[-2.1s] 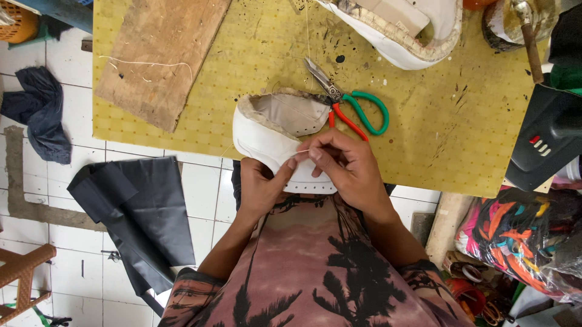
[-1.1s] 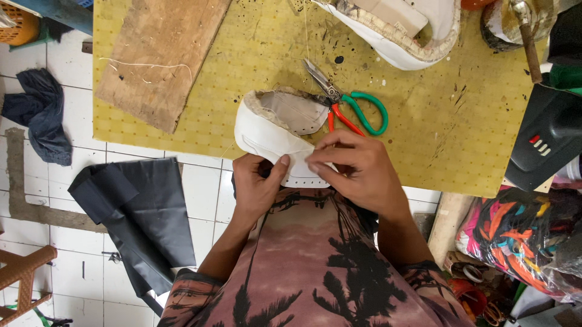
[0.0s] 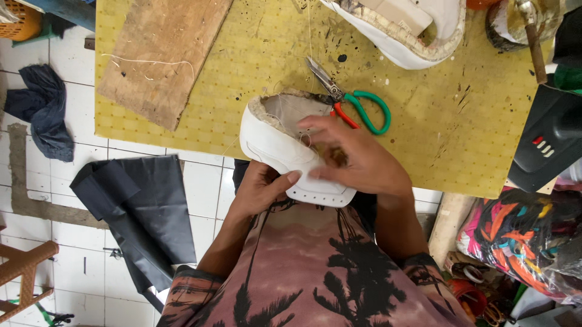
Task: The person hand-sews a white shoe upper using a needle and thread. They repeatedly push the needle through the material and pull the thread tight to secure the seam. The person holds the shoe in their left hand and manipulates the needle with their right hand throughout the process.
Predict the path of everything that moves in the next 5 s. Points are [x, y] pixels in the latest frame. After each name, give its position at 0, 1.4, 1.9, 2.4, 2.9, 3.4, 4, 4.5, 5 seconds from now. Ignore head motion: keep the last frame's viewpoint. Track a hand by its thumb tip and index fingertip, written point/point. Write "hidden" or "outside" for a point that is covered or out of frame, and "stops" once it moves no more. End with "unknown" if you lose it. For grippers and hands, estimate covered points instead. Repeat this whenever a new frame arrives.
white shoe upper: [291, 147] [283, 142] [281, 138] [283, 137] [284, 140] [284, 148] [279, 149] [276, 147] [273, 119]
needle with white thread: [305, 141] [298, 143] [302, 143] [300, 151] [320, 178] hidden hidden hidden [273, 87]
left hand: [293, 172]/[298, 155] [275, 163]/[273, 146] [271, 164]/[274, 155] [291, 159]/[284, 174] [281, 161]/[283, 160] [276, 172]/[274, 157] [272, 169]/[269, 155] [263, 175]/[266, 151] [270, 140]/[267, 132]
right hand: [307, 171]/[300, 119] [302, 154]/[299, 144] [307, 154]/[308, 154] [305, 152]/[300, 151] [321, 177]/[316, 178] [298, 160]/[295, 160] [285, 165]/[286, 167] [299, 154]/[299, 153] [328, 140]/[312, 123]

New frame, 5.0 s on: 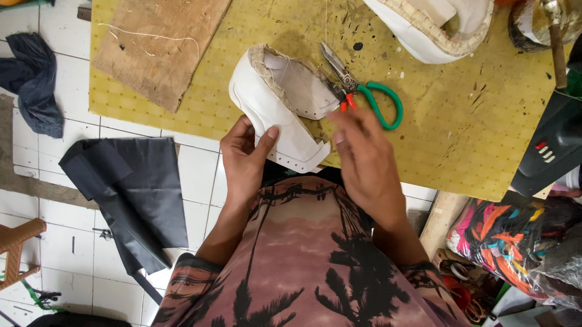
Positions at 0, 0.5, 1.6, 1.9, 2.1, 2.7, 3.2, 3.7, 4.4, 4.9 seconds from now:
white shoe upper: [281, 107] [279, 112] [281, 113] [283, 112] [285, 111] [294, 114] [296, 117] [293, 122] [290, 123] [287, 125]
needle with white thread: [284, 73] [286, 80] [287, 79] [287, 80] [291, 88] [301, 114] [310, 136] hidden hidden [305, 154]
left hand: [278, 129]/[274, 120] [287, 141]/[280, 135] [291, 139]/[281, 140] [293, 139]/[285, 141] [300, 140]/[292, 144] [295, 144]/[292, 150] [265, 151]/[275, 146] [289, 139]/[299, 142] [288, 143]/[286, 139] [286, 146]/[289, 150]
right hand: [340, 133]/[325, 113] [300, 143]/[284, 136] [302, 140]/[288, 138] [305, 141]/[292, 141] [310, 141]/[298, 143] [315, 138]/[310, 144] [322, 139]/[316, 138] [316, 142]/[315, 145] [310, 139]/[306, 145] [311, 158]/[311, 166]

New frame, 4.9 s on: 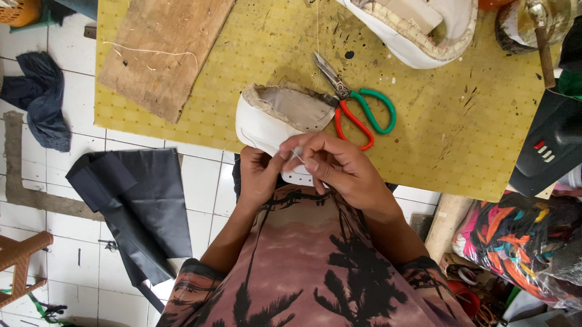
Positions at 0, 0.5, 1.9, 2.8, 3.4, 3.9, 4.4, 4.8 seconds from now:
needle with white thread: [299, 157] [295, 158] [295, 131] [357, 115] [305, 134] [298, 140] [295, 141] hidden
left hand: [284, 152]/[287, 155] [282, 150]/[283, 163] [275, 145]/[284, 157] [282, 145]/[290, 146] [244, 159]/[248, 148] [279, 154]/[274, 136] [282, 157]/[277, 142] [273, 163]/[272, 140]
right hand: [305, 161]/[305, 169] [302, 164]/[299, 166] [299, 132]/[292, 127] [384, 111]/[384, 103] [294, 151]/[292, 126] [298, 140]/[295, 139] [297, 141]/[290, 140] [302, 143]/[306, 146]

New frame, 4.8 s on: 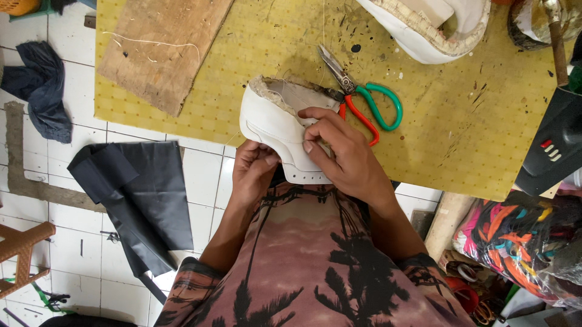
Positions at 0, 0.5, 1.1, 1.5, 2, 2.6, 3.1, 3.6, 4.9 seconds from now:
left hand: [276, 159]/[275, 136] [286, 156]/[281, 135] [281, 160]/[281, 141] [289, 160]/[274, 135] [280, 146]/[273, 132] [284, 149]/[275, 135] [284, 148]/[275, 135] [285, 149]/[278, 138] [293, 148]/[287, 153]
right hand: [306, 140]/[310, 143] [307, 146]/[303, 152] [303, 147]/[300, 151] [322, 135]/[325, 128] [319, 149]/[301, 134] [297, 151]/[285, 147] [296, 151]/[284, 146] [298, 150]/[285, 147] [305, 153]/[295, 154]

